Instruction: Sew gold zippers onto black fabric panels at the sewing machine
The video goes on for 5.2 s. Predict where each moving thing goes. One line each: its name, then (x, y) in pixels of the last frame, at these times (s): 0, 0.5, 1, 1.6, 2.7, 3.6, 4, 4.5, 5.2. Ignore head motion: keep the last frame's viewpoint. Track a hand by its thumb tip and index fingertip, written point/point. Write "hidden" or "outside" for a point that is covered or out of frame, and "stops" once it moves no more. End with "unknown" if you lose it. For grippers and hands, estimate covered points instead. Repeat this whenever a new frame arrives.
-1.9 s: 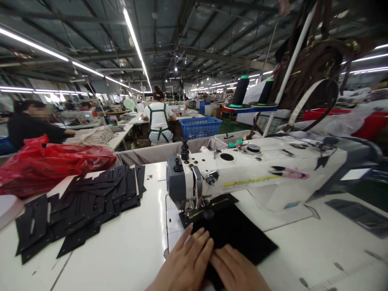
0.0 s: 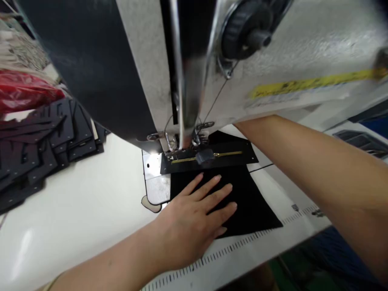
black fabric panel with gold zipper: (215, 171) (216, 167) (213, 176) (216, 165) (219, 165) (217, 162) (220, 162) (224, 161) (196, 191)
left hand: (226, 228)/(239, 208) (233, 220)/(243, 200) (168, 183)/(172, 176) (162, 172)/(169, 172) (164, 176)/(172, 173) (160, 173)/(168, 172) (162, 170)/(166, 172) (160, 169)/(166, 173) (160, 190)/(166, 186)

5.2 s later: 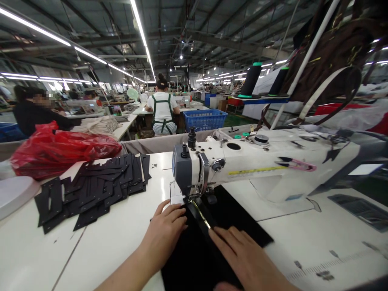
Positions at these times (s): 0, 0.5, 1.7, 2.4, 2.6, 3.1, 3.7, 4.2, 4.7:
black fabric panel with gold zipper: (211, 226) (202, 243) (214, 242) (215, 244) (216, 247) (217, 245) (221, 240) (216, 245) (217, 249)
left hand: (186, 221)/(190, 219) (194, 237)/(199, 227) (192, 237)/(194, 243) (188, 221)/(192, 223) (189, 222)/(193, 223) (188, 225)/(193, 223) (191, 218)/(194, 219) (192, 220)/(198, 211) (191, 220)/(198, 215)
right hand: (215, 263)/(210, 228) (230, 253)/(217, 243) (218, 194)/(213, 190) (219, 192)/(215, 192) (218, 194)/(215, 194) (220, 198)/(225, 196) (221, 192)/(223, 193) (207, 215)/(196, 204) (206, 217)/(197, 204)

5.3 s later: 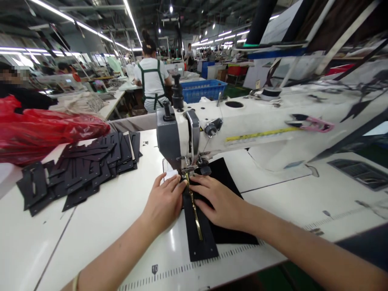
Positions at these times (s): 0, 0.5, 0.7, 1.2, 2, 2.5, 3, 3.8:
black fabric panel with gold zipper: (205, 220) (204, 221) (200, 221) (204, 213) (211, 196) (206, 183) (211, 198) (211, 197)
left hand: (180, 193)/(189, 184) (184, 199)/(190, 193) (184, 199)/(190, 194) (186, 198)/(191, 192) (185, 230)/(197, 213) (192, 205)/(189, 212) (196, 248)/(202, 230) (193, 211)/(195, 198)
right hand: (197, 199)/(188, 190) (197, 194)/(192, 189) (197, 199)/(188, 184) (198, 193)/(190, 183) (209, 235)/(197, 223) (204, 214)/(193, 207) (203, 233)/(194, 231) (203, 236)/(191, 229)

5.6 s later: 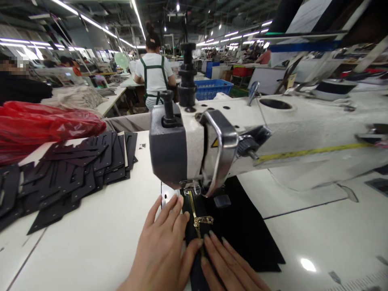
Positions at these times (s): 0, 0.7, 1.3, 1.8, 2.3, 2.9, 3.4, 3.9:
black fabric panel with gold zipper: (219, 223) (212, 210) (210, 203) (203, 215) (202, 218) (218, 206) (225, 192) (223, 192)
left hand: (197, 233)/(194, 215) (189, 214)/(189, 206) (187, 208)/(185, 203) (187, 208)/(184, 201) (189, 209)/(184, 204) (183, 222)/(196, 213) (183, 209)/(190, 207) (183, 222)/(193, 217)

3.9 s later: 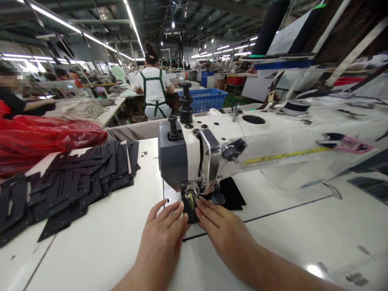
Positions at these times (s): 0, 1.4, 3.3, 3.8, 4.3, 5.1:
black fabric panel with gold zipper: (221, 194) (212, 194) (226, 233) (229, 209) (232, 218) (230, 204)
left hand: (186, 223)/(195, 219) (184, 205)/(188, 207) (191, 288)/(202, 277) (242, 264)/(250, 237) (204, 236)/(211, 231) (184, 211)/(190, 207)
right hand: (204, 222)/(194, 212) (200, 201)/(191, 200) unknown

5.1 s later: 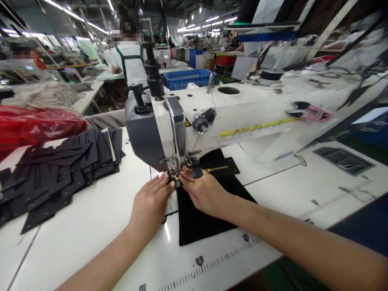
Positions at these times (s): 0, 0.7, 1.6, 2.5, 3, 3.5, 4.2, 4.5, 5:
black fabric panel with gold zipper: (212, 179) (210, 184) (205, 188) (210, 182) (208, 184) (203, 183) (206, 184) (209, 184) (209, 182)
left hand: (169, 190)/(175, 186) (168, 187)/(172, 184) (168, 190)/(172, 187) (166, 187)/(172, 183) (166, 184)/(172, 182) stops

